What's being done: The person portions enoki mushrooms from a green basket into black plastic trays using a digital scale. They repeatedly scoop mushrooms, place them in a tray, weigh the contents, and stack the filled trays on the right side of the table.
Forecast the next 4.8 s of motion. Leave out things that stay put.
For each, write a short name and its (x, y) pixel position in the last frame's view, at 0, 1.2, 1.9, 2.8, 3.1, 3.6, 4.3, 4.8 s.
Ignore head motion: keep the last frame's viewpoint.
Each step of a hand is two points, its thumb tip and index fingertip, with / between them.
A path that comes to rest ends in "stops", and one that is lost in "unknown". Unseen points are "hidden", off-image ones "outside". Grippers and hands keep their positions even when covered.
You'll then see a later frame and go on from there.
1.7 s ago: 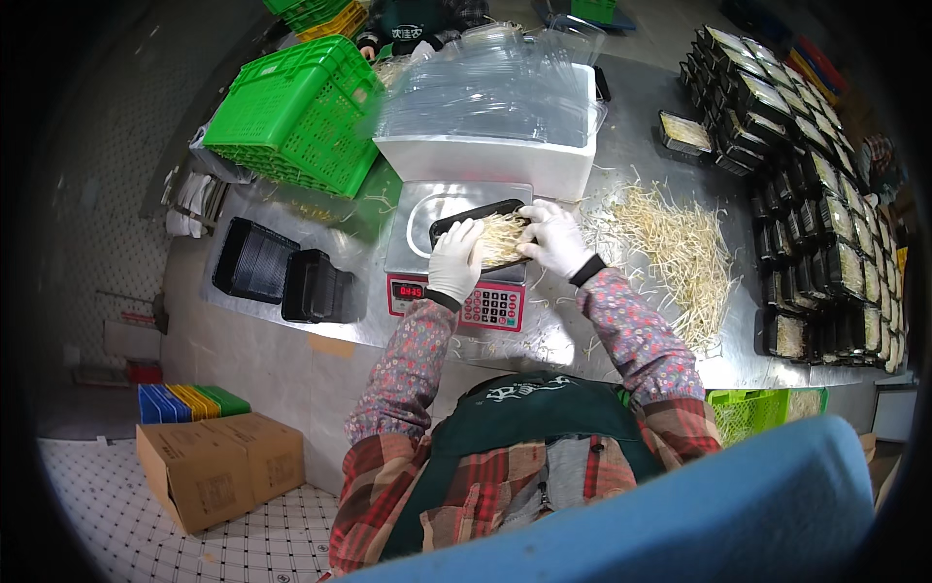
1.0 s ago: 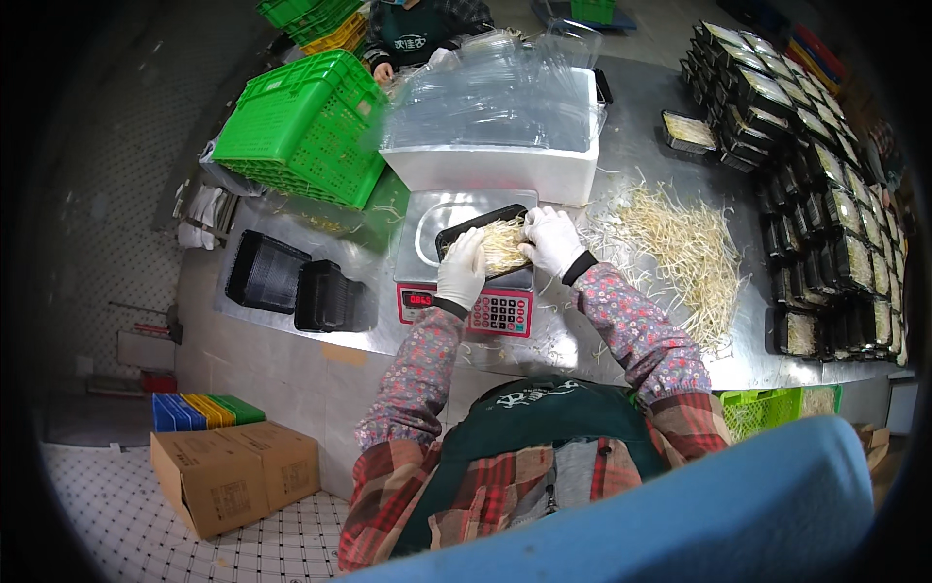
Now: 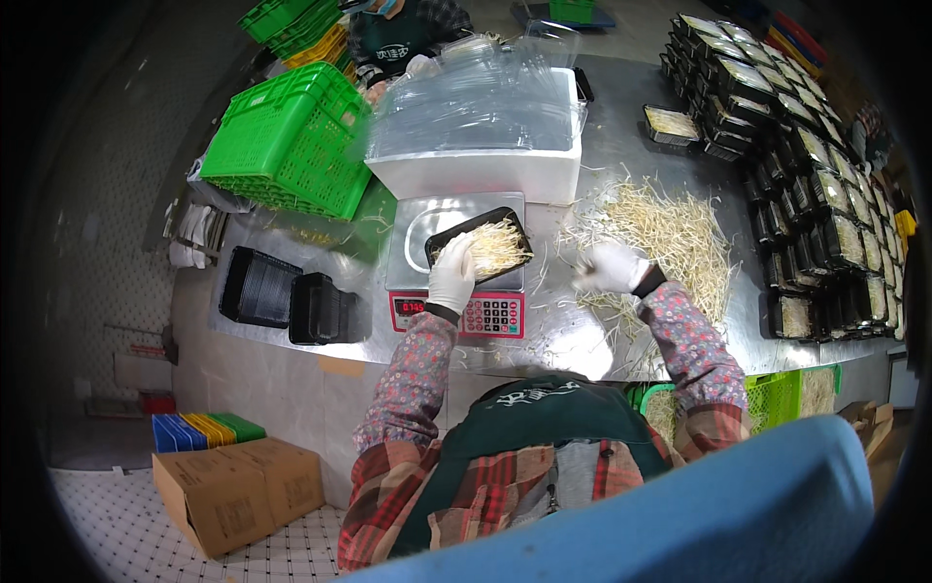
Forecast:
left hand: (468, 255)/(469, 238) (474, 247)/(471, 232) (465, 247)/(463, 224) (551, 278)/(550, 230) (574, 360)/(587, 306) (629, 317)/(641, 276) (631, 251)/(636, 236) (629, 253)/(634, 234)
right hand: (580, 288)/(588, 277) (523, 248)/(519, 238) (609, 305)/(619, 298) (563, 350)/(567, 318) (687, 336)/(703, 315) (670, 338)/(688, 305) (703, 295)/(705, 288) (663, 258)/(658, 232)

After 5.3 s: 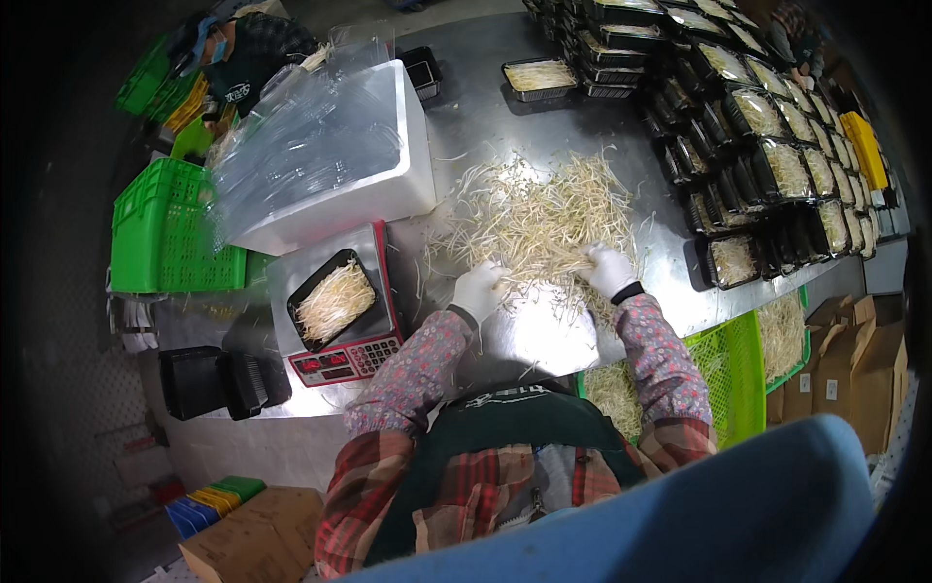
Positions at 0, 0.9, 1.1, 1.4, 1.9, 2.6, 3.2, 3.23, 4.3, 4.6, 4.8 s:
handful of pale enoki strands: hidden (501, 316) (498, 316) (509, 314) (515, 309) (529, 314) (534, 306) (537, 305) (527, 293) (537, 301) (515, 315)
left hand: (505, 287)/(505, 273) (489, 314)/(488, 299) (493, 328)/(492, 301) (480, 359)/(463, 314) (474, 318)/(471, 306) (514, 347)/(518, 315) (502, 313)/(505, 301) (500, 314)/(503, 304) (476, 287)/(477, 272) (489, 297)/(487, 276) (469, 294)/(514, 292)
right hand: (581, 273)/(582, 255) (518, 314)/(522, 291) (506, 308)/(507, 281) (543, 327)/(560, 271) (567, 313)/(572, 303) (558, 312)/(563, 290) (569, 312)/(571, 304) (575, 310)/(577, 305) (568, 313)/(577, 301) (551, 313)/(550, 310) (527, 315)/(518, 310)

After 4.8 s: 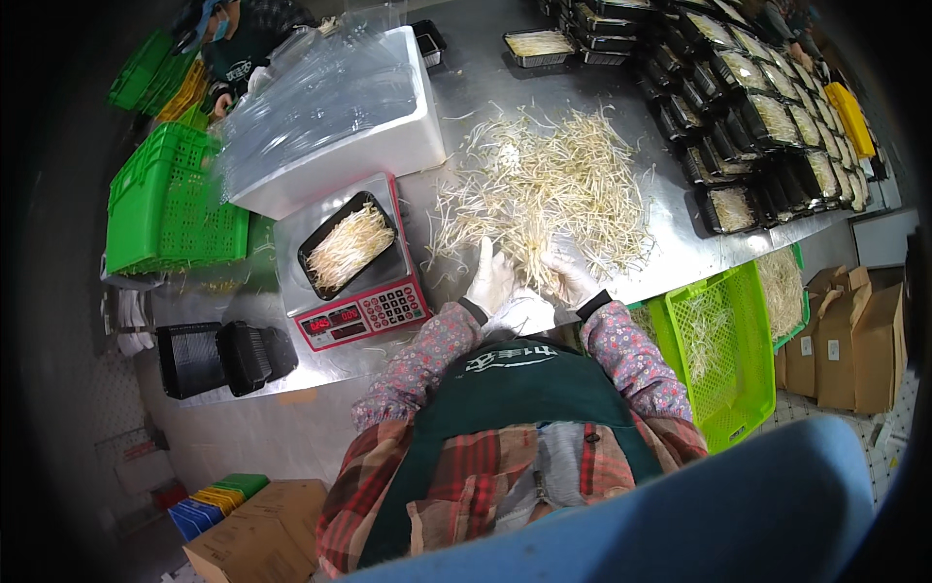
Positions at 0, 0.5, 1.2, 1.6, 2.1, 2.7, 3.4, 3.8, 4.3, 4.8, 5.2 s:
handful of pale enoki strands: (530, 258) (503, 269) (496, 251) (499, 253) (506, 261) (446, 230) (359, 190) (345, 245) stops
left hand: (484, 237)/(526, 239) (496, 238)/(507, 228) (449, 230)/(499, 218) (449, 233)/(506, 224) (449, 235)/(508, 228) (521, 223)/(504, 230) (430, 302)/(448, 290) (405, 308)/(423, 291) (461, 259)/(435, 215) (357, 275)/(286, 256) (354, 262)/(333, 226)
right hand: (543, 256)/(533, 253) (512, 288)/(505, 291) (519, 256)/(523, 221) (523, 244)/(526, 227) (536, 235)/(531, 230) (515, 241)/(509, 237) (357, 188)/(356, 183) (336, 206)/(328, 184) (451, 267)/(440, 255) (367, 223)/(356, 184) (343, 257)/(338, 222)

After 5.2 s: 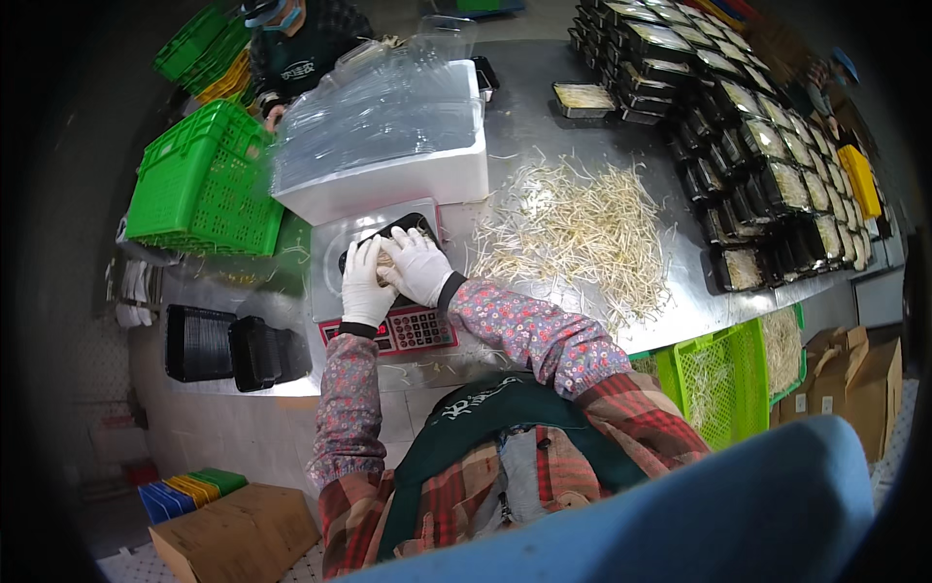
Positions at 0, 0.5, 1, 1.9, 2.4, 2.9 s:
small bunch of pale enoki strands: hidden (507, 250) (509, 256) (498, 256) (522, 295) (496, 286)
left hand: (391, 279)/(378, 240) (383, 305)/(358, 275) (422, 320)/(415, 298) (475, 344)/(478, 327) (500, 259)/(512, 248) (472, 257)/(497, 247)
right hand: (384, 272)/(384, 237) (509, 307)/(507, 262) (533, 253)/(535, 241) (496, 245)/(500, 238) (516, 280)/(502, 276) (577, 253)/(571, 243)

